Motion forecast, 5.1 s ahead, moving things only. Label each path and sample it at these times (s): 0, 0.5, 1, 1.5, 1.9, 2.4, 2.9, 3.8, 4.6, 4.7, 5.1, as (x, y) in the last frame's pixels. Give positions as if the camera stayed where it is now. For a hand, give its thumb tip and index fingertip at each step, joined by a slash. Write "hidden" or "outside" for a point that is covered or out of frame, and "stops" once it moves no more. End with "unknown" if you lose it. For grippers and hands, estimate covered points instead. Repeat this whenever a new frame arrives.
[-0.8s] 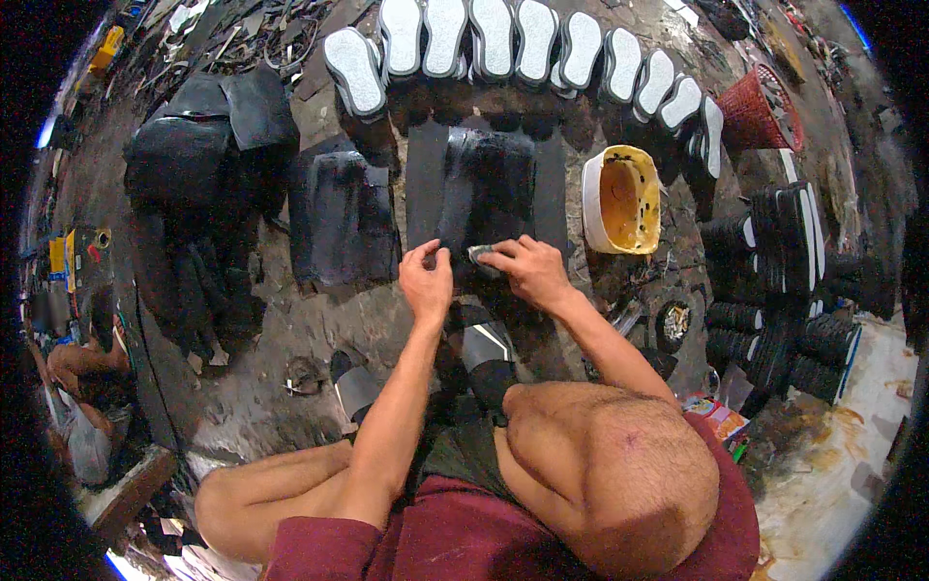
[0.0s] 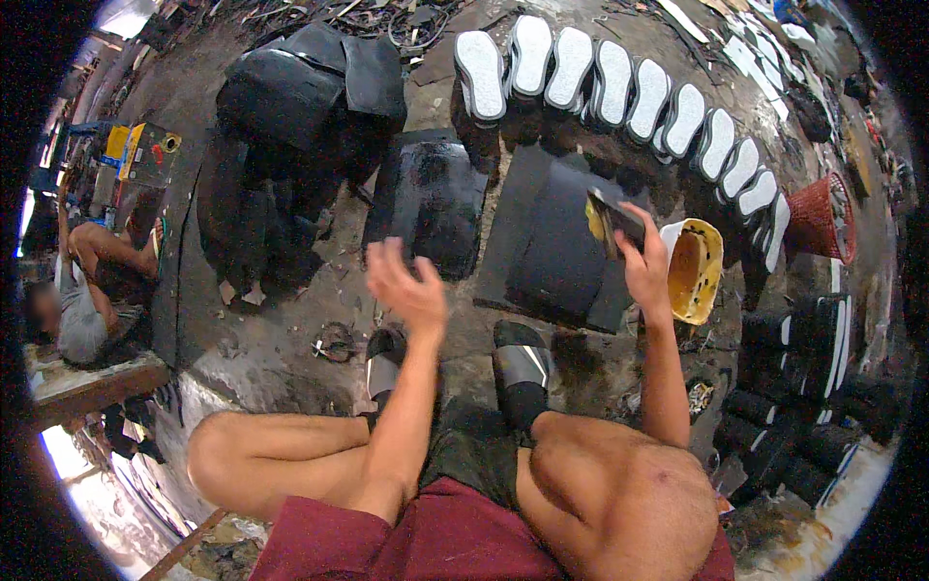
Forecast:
glue scraper: (615, 221) (481, 218) (627, 189) (441, 228) (446, 207) (611, 209) (592, 206) (557, 200) (573, 221) (584, 189) (614, 235)
left hand: (411, 268)/(392, 248) (543, 316)/(549, 292) (544, 307)/(559, 287) (560, 319)/(562, 286) (554, 318)/(561, 286) (541, 309)/(557, 289) (538, 307)/(555, 289) (547, 310)/(569, 281) (563, 312)/(579, 293) (557, 313)/(573, 295) (553, 314)/(571, 295)
right hand: (622, 232)/(620, 209) (502, 244)/(473, 232) (619, 194)/(628, 176) (458, 249)/(443, 226) (465, 235)/(463, 203) (606, 215)/(620, 204) (524, 244)/(504, 240) (574, 211)/(559, 197) (595, 228)/(572, 216) (604, 200)/(583, 182) (629, 247)/(610, 227)

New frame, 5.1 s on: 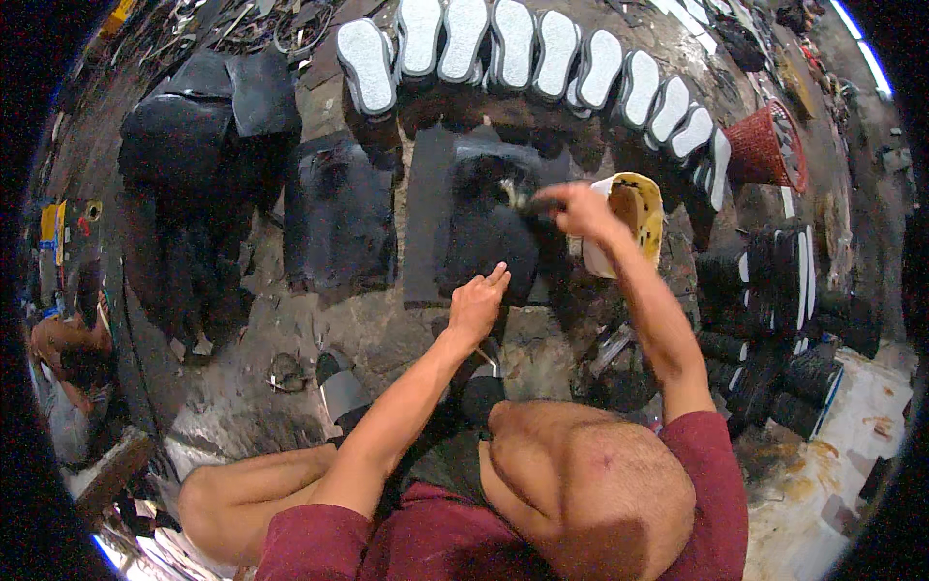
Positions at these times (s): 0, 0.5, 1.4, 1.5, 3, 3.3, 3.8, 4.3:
glue scraper: (540, 203) (506, 157) (503, 283) (512, 276) (481, 141) (444, 241) (484, 201) (535, 201)
black rubber sheet: (488, 216) (488, 216) (364, 200) (345, 209) stops
left hand: (491, 297)/(506, 274) (487, 289)/(498, 261) (365, 255)/(340, 250) (338, 257)/(314, 253) (478, 290)/(495, 265) (495, 312)/(498, 291) (503, 298)/(515, 270) (488, 295)/(503, 274)
right hand: (558, 212)/(534, 195) (515, 167)/(497, 149) (532, 299)/(505, 280) (543, 296)/(517, 271) (497, 152)/(483, 133) (465, 247)/(443, 235) (512, 204)/(483, 193) (553, 220)/(535, 193)

